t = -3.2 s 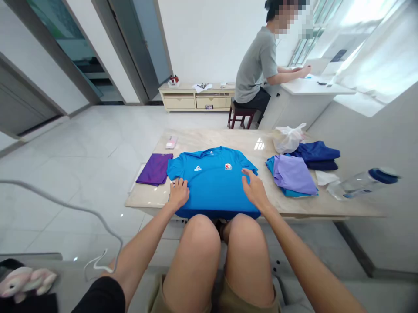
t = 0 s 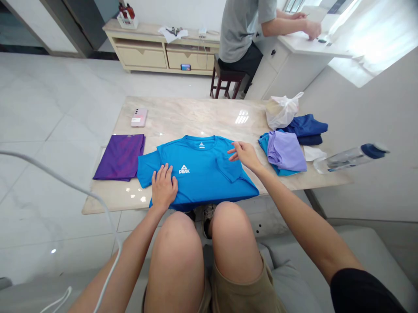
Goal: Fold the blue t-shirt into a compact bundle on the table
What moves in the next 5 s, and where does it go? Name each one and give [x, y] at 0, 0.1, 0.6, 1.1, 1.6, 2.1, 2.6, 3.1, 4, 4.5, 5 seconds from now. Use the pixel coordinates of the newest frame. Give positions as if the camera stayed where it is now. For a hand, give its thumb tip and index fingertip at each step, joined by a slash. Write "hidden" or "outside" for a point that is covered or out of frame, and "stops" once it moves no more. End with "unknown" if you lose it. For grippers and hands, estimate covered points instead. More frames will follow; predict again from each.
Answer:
bright blue t-shirt: [201, 174] [202, 174] [207, 167] [211, 171] [213, 169] [220, 170] [218, 167] [213, 167] [203, 175] [204, 175] [202, 166]
left hand: [174, 177]/[173, 166] [174, 177]/[173, 167] [180, 164]/[178, 152] [176, 166]/[171, 154] [163, 159]/[156, 155] [188, 160]/[188, 153] [196, 161]/[197, 151] [194, 163]/[196, 153] [172, 142]/[163, 138] [176, 151]/[170, 150] [166, 121]/[165, 118]
right hand: [234, 142]/[229, 148] [236, 150]/[230, 149] [227, 159]/[227, 149] [248, 160]/[248, 150] [255, 165]/[254, 158] [255, 165]/[255, 157] [255, 165]/[255, 157] [255, 165]/[256, 157] [226, 142]/[230, 145] [227, 145]/[233, 144] [227, 123]/[229, 124]

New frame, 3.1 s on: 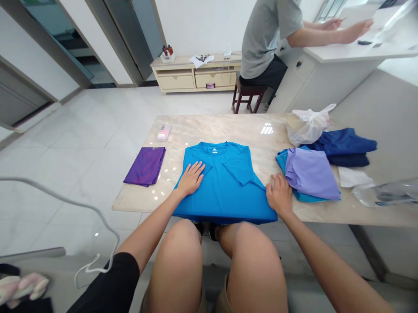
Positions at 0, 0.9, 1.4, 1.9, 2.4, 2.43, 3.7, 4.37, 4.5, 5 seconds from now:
bright blue t-shirt: [221, 183] [212, 189] [211, 190] [212, 180] [204, 181] [205, 183] [208, 173] [211, 181] [211, 181] [209, 171]
left hand: [204, 176]/[207, 166] [187, 154]/[181, 151] [189, 163]/[183, 162] [184, 136]/[183, 134] [159, 162]/[159, 161] [160, 170]/[161, 169] [191, 169]/[190, 160] [200, 229]/[205, 229] [222, 217]/[222, 220] [259, 189]/[247, 178]
right hand: [270, 184]/[272, 175] [240, 157]/[244, 159] [238, 160]/[245, 160] [240, 138]/[242, 138] [252, 166]/[250, 163] [252, 173]/[249, 170] [233, 175]/[235, 162] [263, 210]/[257, 204] [267, 196]/[260, 193] [267, 178]/[264, 175]

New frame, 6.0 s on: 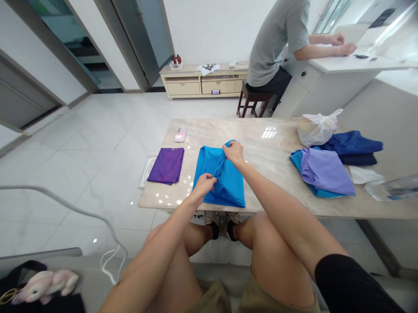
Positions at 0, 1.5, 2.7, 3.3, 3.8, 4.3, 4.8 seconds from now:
bright blue t-shirt: [221, 176] [217, 176] [232, 169] [231, 160] [229, 161] [228, 174] [228, 175]
left hand: [218, 181]/[214, 178] [205, 167]/[201, 169] [216, 158]/[213, 162] [210, 151]/[201, 142] [206, 154]/[201, 151] [206, 159]/[200, 154] [210, 178]/[205, 181]
right hand: [223, 146]/[223, 149] [230, 171]/[235, 173] [251, 160]/[251, 165] [258, 150]/[254, 150] [254, 152]/[255, 153] [250, 158]/[257, 155] [245, 178]/[252, 181]

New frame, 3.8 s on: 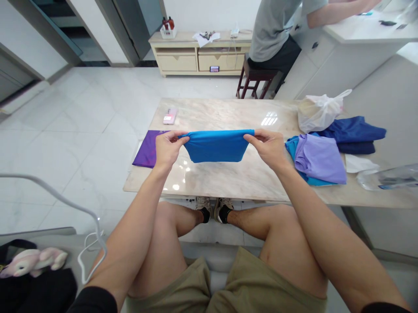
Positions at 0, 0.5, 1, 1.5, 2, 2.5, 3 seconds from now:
bright blue t-shirt: [217, 145] [218, 160] [217, 162] [215, 163] [210, 163] [192, 159] [146, 137]
left hand: [190, 137]/[186, 133] [194, 143]/[188, 137] [199, 164]/[193, 167] [199, 163]/[190, 165] [209, 169]/[200, 171] unknown
right hand: [243, 135]/[244, 137] [241, 143]/[249, 140] [236, 164]/[242, 168] [239, 160]/[240, 159] [224, 165]/[234, 172] [201, 153]/[200, 156] [153, 151]/[158, 151]

